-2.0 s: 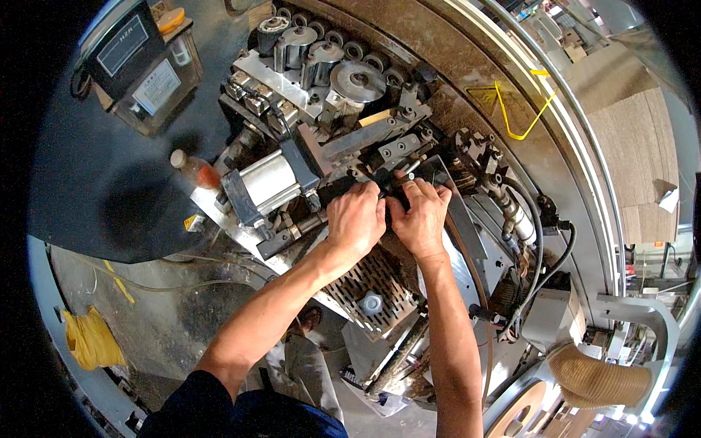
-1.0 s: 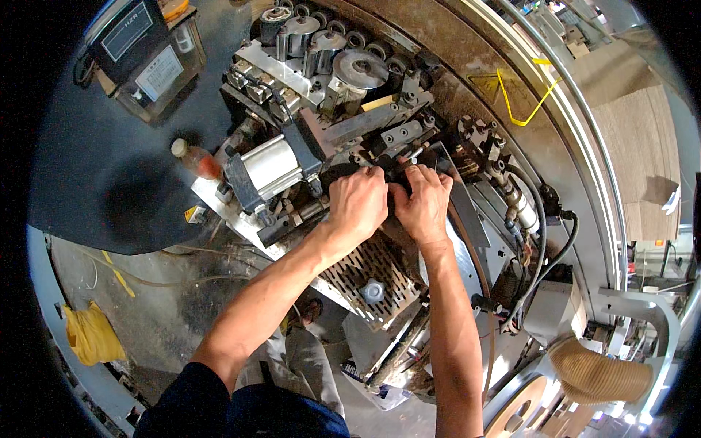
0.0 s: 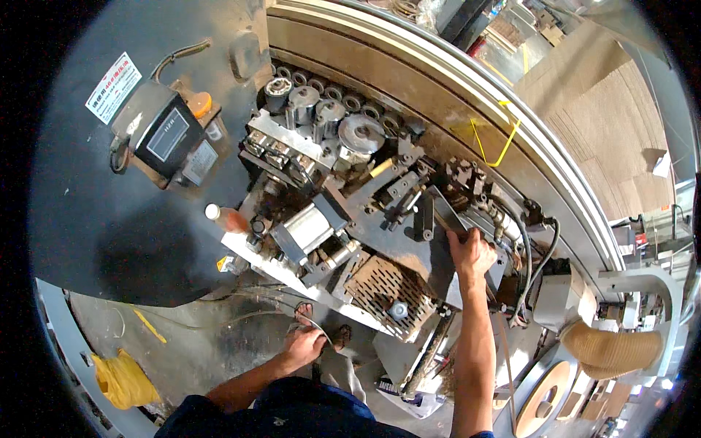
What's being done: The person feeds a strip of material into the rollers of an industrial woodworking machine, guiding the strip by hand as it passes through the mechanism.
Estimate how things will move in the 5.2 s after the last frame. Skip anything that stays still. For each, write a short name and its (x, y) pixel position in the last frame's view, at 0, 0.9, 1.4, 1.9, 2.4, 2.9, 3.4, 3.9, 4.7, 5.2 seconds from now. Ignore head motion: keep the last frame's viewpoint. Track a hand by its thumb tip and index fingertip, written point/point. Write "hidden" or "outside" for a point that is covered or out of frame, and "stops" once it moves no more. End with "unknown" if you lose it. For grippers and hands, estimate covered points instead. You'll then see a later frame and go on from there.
tan edge banding strip: (451, 230) (463, 242) (464, 243) (466, 243) (464, 236) (474, 256) (516, 347) (524, 379) (526, 392) (518, 410)
left hand: (324, 340)/(322, 336) (341, 343)/(335, 339) (340, 340)/(334, 337) (337, 340)/(332, 335) (335, 337)/(333, 330) (337, 333)/(333, 328) (438, 326)/(455, 314) (510, 319)/(508, 316) (529, 318)/(526, 313) (556, 317)/(568, 308)
right hand: (453, 233)/(468, 237) (460, 240)/(478, 241) (458, 239)/(477, 234) (466, 241)/(478, 239) (458, 233)/(477, 233) (480, 264)/(495, 253) (497, 308)/(500, 302) (499, 317)/(507, 313) (490, 379)/(500, 375) (554, 343)/(556, 347)

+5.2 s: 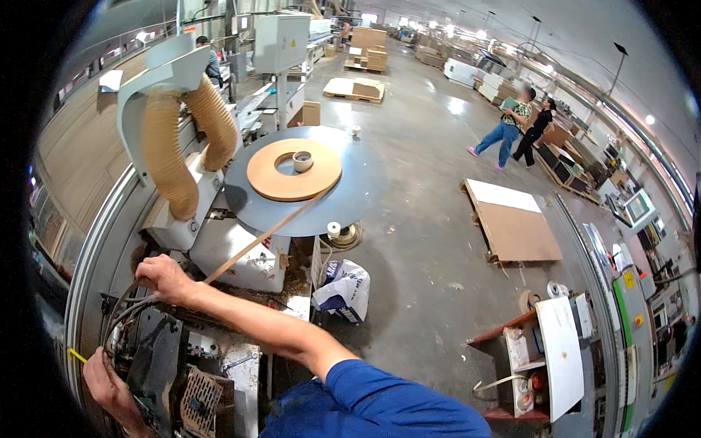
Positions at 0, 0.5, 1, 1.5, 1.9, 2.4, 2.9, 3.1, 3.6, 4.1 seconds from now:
tan edge banding strip: (230, 264) (155, 322) (182, 333) (257, 362) (273, 281) (257, 258) (246, 258) stops
red and black utility knife: hidden hidden hidden (274, 314) (274, 314) (271, 311) (245, 301) (238, 281) (241, 266) (242, 263)
left hand: (100, 359)/(95, 349) (118, 409)/(116, 405) outside (231, 363)/(238, 361) (274, 321)/(269, 321) (269, 318)/(264, 308) (245, 303)/(244, 303) (241, 289)/(235, 283) (243, 277)/(236, 263) (245, 277)/(239, 263)
right hand: (144, 286)/(146, 281) (171, 309)/(163, 311) (170, 376)/(159, 367) (274, 360)/(275, 360) (285, 283)/(288, 291) (263, 257)/(264, 260) (252, 257)/(256, 256) stops

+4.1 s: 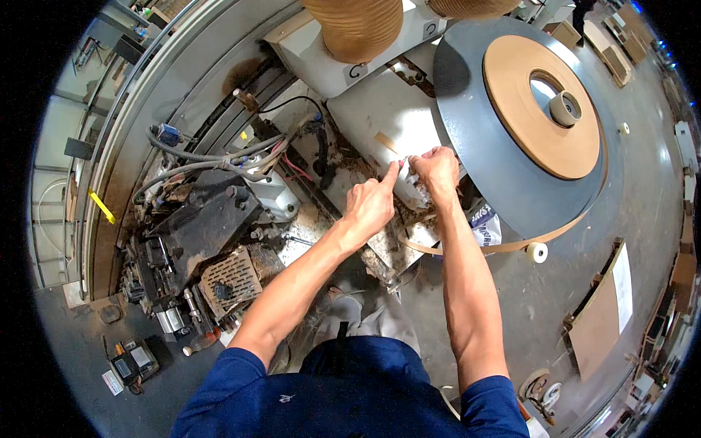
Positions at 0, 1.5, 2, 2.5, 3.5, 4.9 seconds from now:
tan edge banding strip: (407, 158) (488, 249) (476, 252) (452, 283) (239, 295) (220, 202)
left hand: (387, 192)/(393, 164) (372, 203)/(368, 192) (366, 235)/(379, 238) (334, 287)/(338, 283) (201, 279)/(201, 273) (186, 260)/(176, 252)
right hand: (415, 159)/(424, 165) (392, 190)/(396, 189) (355, 257)/(356, 254) (340, 231)/(339, 229) (254, 302)/(253, 302) (245, 205)/(237, 203)

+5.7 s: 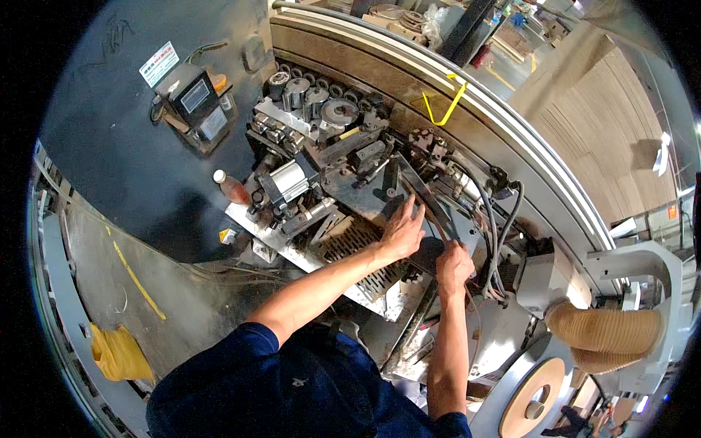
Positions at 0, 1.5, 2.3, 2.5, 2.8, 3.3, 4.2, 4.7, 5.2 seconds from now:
tan edge banding strip: (440, 230) (425, 211) (419, 203) (416, 200) (431, 238) (421, 224) stops
left hand: (421, 232)/(419, 206) (395, 233)/(395, 226) (377, 186)/(364, 183) (373, 189)/(361, 185) (363, 195)/(358, 192) (368, 200)/(366, 193) (372, 201)/(368, 198) (373, 196)/(368, 197) (372, 194)/(367, 196)
right hand: (449, 251)/(449, 247) (435, 229)/(435, 227) (427, 220)/(427, 209) (420, 216)/(422, 205) (376, 192)/(385, 173) (379, 187)/(384, 178) (381, 187)/(384, 174) (382, 187)/(385, 174) (382, 187)/(387, 182)

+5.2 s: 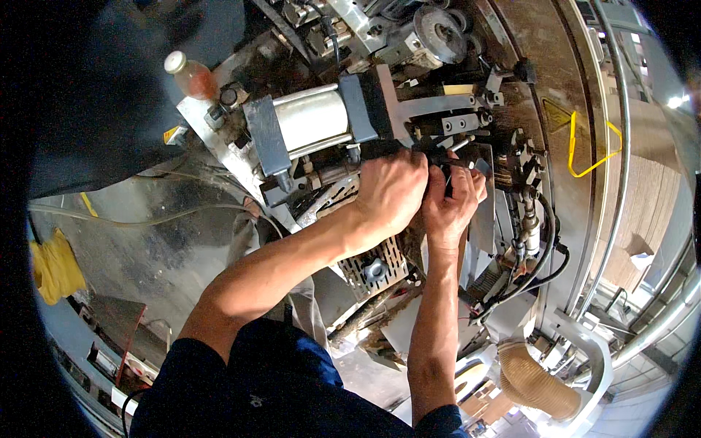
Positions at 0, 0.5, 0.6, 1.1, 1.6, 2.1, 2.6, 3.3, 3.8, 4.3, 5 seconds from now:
tan edge banding strip: (462, 246) (463, 251) (462, 247) (462, 242) (468, 210) (468, 191) (468, 191) (461, 191) (457, 194) (448, 194) (448, 187)
left hand: (419, 174)/(409, 171) (416, 167)/(403, 166) (412, 172)/(401, 172) (390, 211)/(386, 186) (278, 236)/(278, 225) (257, 222)/(257, 215) (255, 219)/(255, 211) (241, 221)/(240, 212) (247, 243)/(244, 237) (246, 253)/(241, 245) (227, 261)/(221, 257)
right hand: (434, 169)/(443, 164) (431, 165)/(444, 156) (430, 163)/(444, 152) (434, 162)/(447, 154) (475, 221)/(492, 210) (465, 197)/(486, 203) (467, 195)/(483, 205) (462, 202)/(479, 203) (453, 202)/(469, 208) (450, 211)/(461, 214) (444, 199)/(477, 201)

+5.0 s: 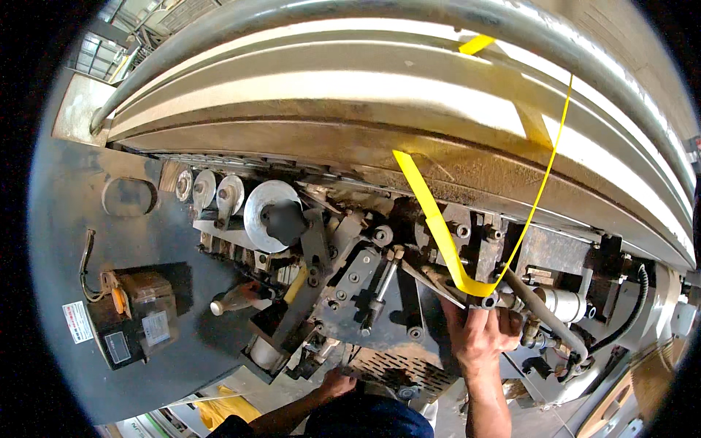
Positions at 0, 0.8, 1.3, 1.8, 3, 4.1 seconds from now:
tan edge banding strip: (438, 290) (463, 280) (478, 271) (486, 271) (489, 281) (485, 269)
left hand: (356, 380)/(352, 378) (375, 378)/(371, 375) (392, 375)/(388, 367) (387, 372)/(384, 364) (386, 374)/(382, 373) (313, 405)/(318, 399)
right hand: (449, 298)/(481, 283) (469, 280)/(493, 281) (477, 276)/(499, 271) (484, 276)/(505, 275) (486, 272)/(502, 272) (489, 278)/(506, 266)

